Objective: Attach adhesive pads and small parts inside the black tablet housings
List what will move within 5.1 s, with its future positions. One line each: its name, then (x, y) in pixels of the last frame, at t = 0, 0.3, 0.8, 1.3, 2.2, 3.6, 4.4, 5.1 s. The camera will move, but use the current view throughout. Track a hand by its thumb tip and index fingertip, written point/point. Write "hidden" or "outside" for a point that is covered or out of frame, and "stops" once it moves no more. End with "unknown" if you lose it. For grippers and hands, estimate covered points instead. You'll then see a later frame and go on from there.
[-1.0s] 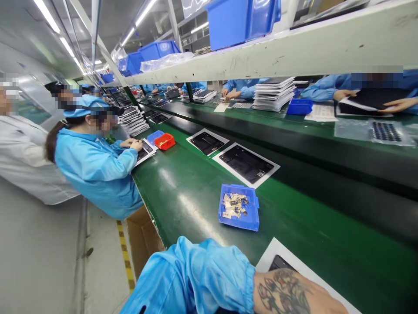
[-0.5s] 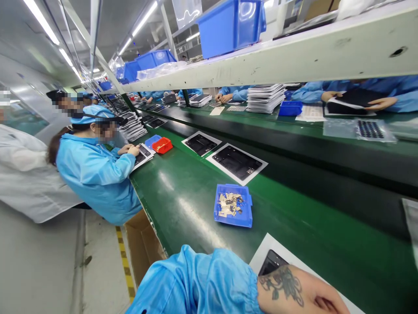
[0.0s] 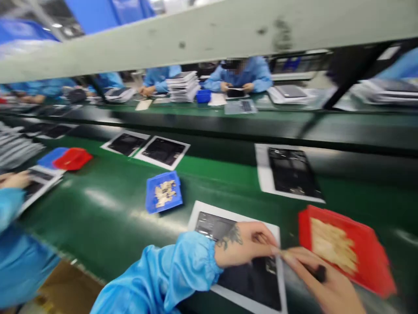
black tweezers: (319, 273) (363, 294) (409, 299) (411, 299) (411, 298) (364, 273) (274, 269) (293, 270)
small gold adhesive-backed part: (277, 252) (316, 269) (362, 269) (367, 269) (368, 266) (242, 230) (231, 223) (246, 236)
left hand: (286, 255)/(277, 249) (322, 268)/(311, 264) (379, 272)/(353, 259) (372, 265)/(358, 263) (374, 263)/(365, 264) (242, 228)/(247, 229) (227, 220)/(235, 219) (212, 220)/(244, 218)
right hand: (285, 261)/(285, 263) (323, 271)/(319, 275) (365, 269)/(361, 276) (375, 272)/(369, 279) (374, 271)/(371, 274) (411, 262)/(351, 252) (247, 251)/(243, 243) (275, 263)/(274, 257)

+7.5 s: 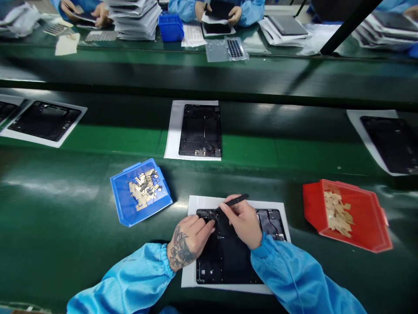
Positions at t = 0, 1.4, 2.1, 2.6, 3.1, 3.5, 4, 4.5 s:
black tweezers: (233, 202) (235, 219) (235, 215) (237, 208) (236, 207) (235, 211) (243, 214) (232, 222)
left hand: (211, 229)/(215, 221) (210, 223)/(210, 212) (211, 228)/(213, 215) stops
right hand: (223, 205)/(225, 203) (222, 214)/(222, 213) (225, 216)/(225, 216) (227, 209)/(228, 206) (226, 208)/(227, 206) (225, 210)/(225, 210) (232, 213)/(232, 211) (221, 222)/(221, 221)

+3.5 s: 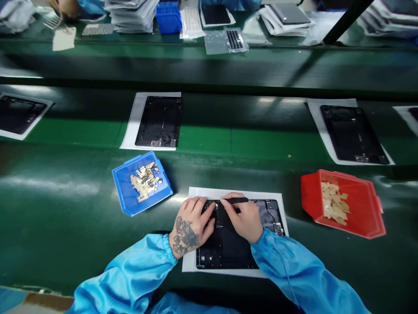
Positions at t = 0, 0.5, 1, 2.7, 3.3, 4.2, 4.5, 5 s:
black tweezers: (233, 201) (241, 204) (230, 211) (278, 79) hidden (406, 92) hidden hidden
black tablet housing: (353, 134) (353, 134) (353, 134) (353, 134) hidden (344, 92) (323, 146) (285, 244)
white liner sheet: (348, 132) (348, 132) (348, 132) (348, 132) hidden (344, 66) (314, 131) (266, 231)
left hand: (212, 219)/(216, 204) (212, 220)/(216, 204) (212, 220)/(215, 206) (205, 225)/(215, 212) (206, 223)/(218, 213) (141, 175)/(140, 179) (147, 180)/(148, 178) (128, 178)/(136, 173)
right hand: (224, 200)/(224, 200) (231, 203)/(231, 201) (220, 211)/(220, 211) (272, 81)/(280, 82) unknown

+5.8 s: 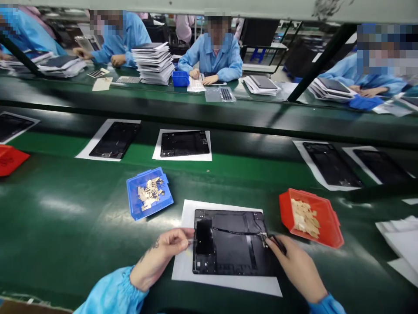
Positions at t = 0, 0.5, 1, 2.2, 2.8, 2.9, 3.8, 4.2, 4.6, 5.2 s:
black tweezers: (279, 245) (280, 248) (287, 275) (318, 248) (355, 251) (355, 249) (368, 243) (356, 244) (351, 250) (345, 242)
black tablet housing: (232, 242) (229, 243) (225, 243) (238, 258) stops
white liner sheet: (226, 247) (225, 247) (223, 246) (236, 260) stops
small gold adhesive-backed part: (189, 252) (190, 254) (177, 260) (288, 241) (328, 234) (329, 232) (341, 231) (334, 231) (327, 227) (310, 215)
left hand: (188, 242)/(184, 249) (187, 243)/(184, 251) (174, 248)/(172, 257) (290, 236)/(283, 235) (341, 235)/(323, 228) (341, 235)/(323, 229) (317, 217)/(321, 221) (342, 230)/(332, 231) (334, 227)/(332, 231) (312, 217)/(310, 212)
right hand: (269, 238)/(272, 242) (269, 240)/(270, 248) (274, 266)/(275, 270) (293, 240)/(292, 247) (328, 235)/(326, 241) (329, 235)/(327, 241) (351, 231)/(344, 235) (339, 232)/(332, 238) (330, 234)/(322, 229) (332, 230)/(327, 235)

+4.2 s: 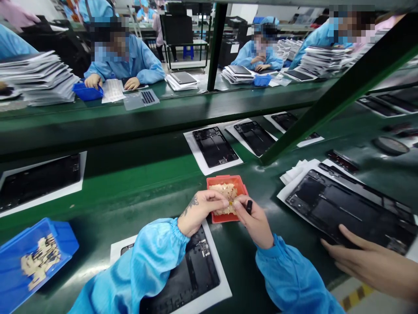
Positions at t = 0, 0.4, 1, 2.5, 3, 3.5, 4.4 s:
black tweezers: (249, 207) (246, 214) (246, 207) hidden (150, 290) (168, 244) (151, 217)
small gold adhesive-backed part: (231, 203) (227, 202) (213, 197) (129, 250) (129, 253) (148, 244) (135, 239)
left hand: (230, 203)/(228, 205) (227, 201)/(230, 205) (212, 199)/(214, 194) (114, 254)/(132, 239) (114, 255)/(134, 242) (132, 281)/(147, 264) (124, 258)/(133, 243)
right hand: (236, 202)/(236, 209) (231, 207)/(227, 205) (237, 201)/(236, 206) unknown

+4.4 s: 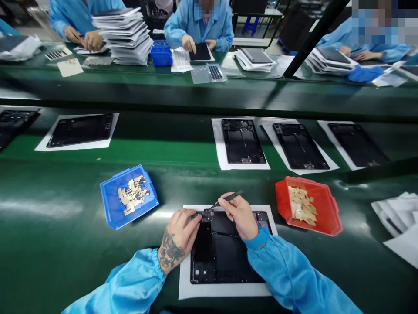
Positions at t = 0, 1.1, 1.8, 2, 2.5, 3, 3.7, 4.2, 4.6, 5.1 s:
black tweezers: (226, 200) (224, 204) (223, 206) (222, 208) (231, 209) (229, 206) (229, 206) (230, 209) (235, 207) (228, 216)
left hand: (196, 226)/(203, 215) (203, 229)/(207, 221) (202, 224)/(204, 215) (202, 224)/(204, 214) (202, 223)/(203, 214) (202, 224)/(203, 214) (204, 226)/(206, 215) (205, 228)/(209, 215) (207, 227)/(210, 213) (204, 231)/(211, 217)
right hand: (220, 199)/(222, 199) (215, 206)/(217, 205) (214, 207)/(215, 206) (212, 209)/(214, 210) (221, 210)/(222, 209) (220, 207)/(222, 207) (220, 206)/(222, 207) (221, 209)/(222, 209) (225, 207)/(226, 205) (217, 216)/(219, 215)

